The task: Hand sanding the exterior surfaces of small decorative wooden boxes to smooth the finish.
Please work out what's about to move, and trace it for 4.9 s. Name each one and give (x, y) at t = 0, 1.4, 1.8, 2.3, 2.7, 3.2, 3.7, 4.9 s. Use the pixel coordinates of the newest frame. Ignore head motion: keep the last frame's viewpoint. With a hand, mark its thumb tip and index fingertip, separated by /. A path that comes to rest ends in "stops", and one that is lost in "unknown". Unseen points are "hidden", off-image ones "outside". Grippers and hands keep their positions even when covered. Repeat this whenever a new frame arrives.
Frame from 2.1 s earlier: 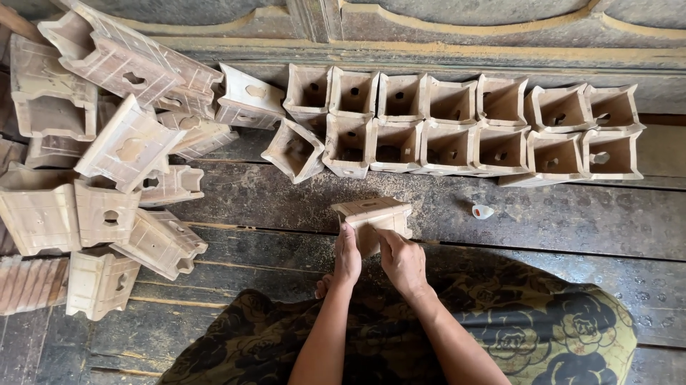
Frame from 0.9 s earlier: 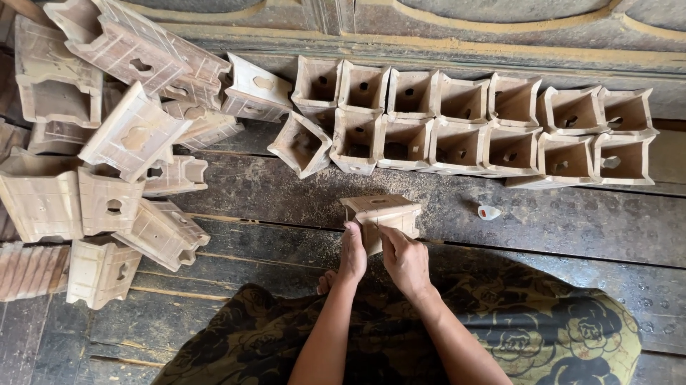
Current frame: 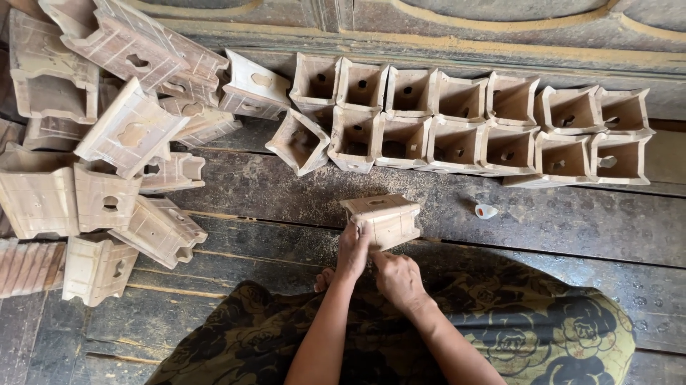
small carved wooden box: (383, 220) (385, 215) (380, 202) (380, 202) (382, 204) (388, 220) stops
small thin metal file: (374, 251) (425, 232) (422, 214) (408, 204) (424, 211) (444, 219) (408, 213) hidden
left hand: (372, 219)/(377, 217) (364, 214)/(366, 209) (377, 224)/(367, 209) (375, 222)/(365, 209) (377, 223)/(368, 211) (373, 221)/(369, 210) (373, 224)/(367, 211) (362, 212)/(366, 201)
right hand: (383, 264)/(374, 262) (435, 243)/(435, 244) (427, 222)/(426, 221) (411, 212)/(408, 206) (411, 241)/(408, 242) (446, 223)/(446, 220) (410, 220)/(408, 216) (390, 228)/(384, 225)

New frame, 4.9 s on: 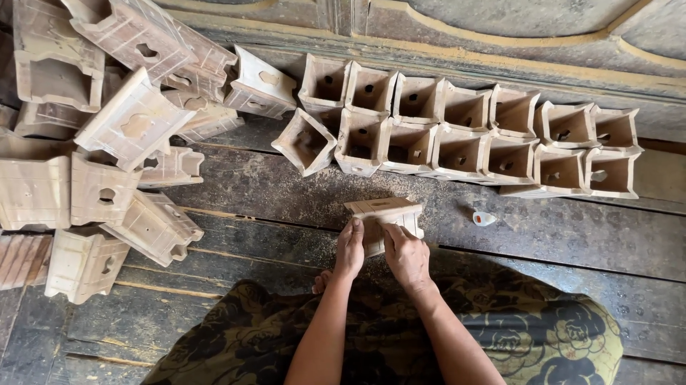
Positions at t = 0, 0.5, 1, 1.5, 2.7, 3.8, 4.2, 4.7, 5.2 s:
small carved wooden box: (385, 220) (385, 222) (386, 217) (372, 222) (371, 231) (378, 208) stops
small thin metal file: hidden hidden hidden (419, 228) hidden (406, 209) (404, 209) hidden hidden
left hand: (364, 215)/(366, 205) (360, 222)/(365, 215) (373, 224)/(373, 225) (355, 212)/(344, 213) (350, 220)/(342, 220) (373, 223)/(362, 217) (374, 226)/(364, 218) (373, 223)/(365, 217) (374, 227)/(369, 221)
right hand: (388, 233)/(383, 229) (388, 244)/(382, 245) (441, 244)/(436, 244) (424, 234)/(419, 230) (397, 247)/(388, 250) (411, 217)/(407, 211) (411, 219)/(405, 210) (411, 248)/(407, 248) (388, 225)/(381, 219)

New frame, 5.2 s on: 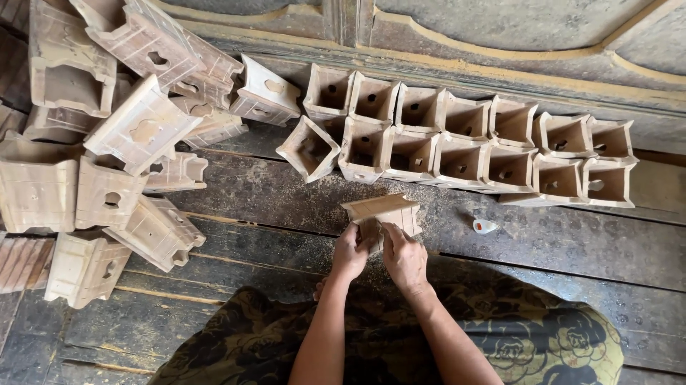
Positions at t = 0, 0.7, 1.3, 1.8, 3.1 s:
small thin metal file: hidden hidden (433, 226) (405, 220) (425, 232)
left hand: (377, 236)/(372, 230) (369, 236)/(365, 217) (379, 231)/(373, 219) (373, 238)/(362, 219) (370, 227)/(358, 218)
right hand: (390, 234)/(383, 227) (396, 293)/(395, 295) (439, 237)/(436, 230) (410, 232)/(406, 224) (430, 236)/(427, 232)

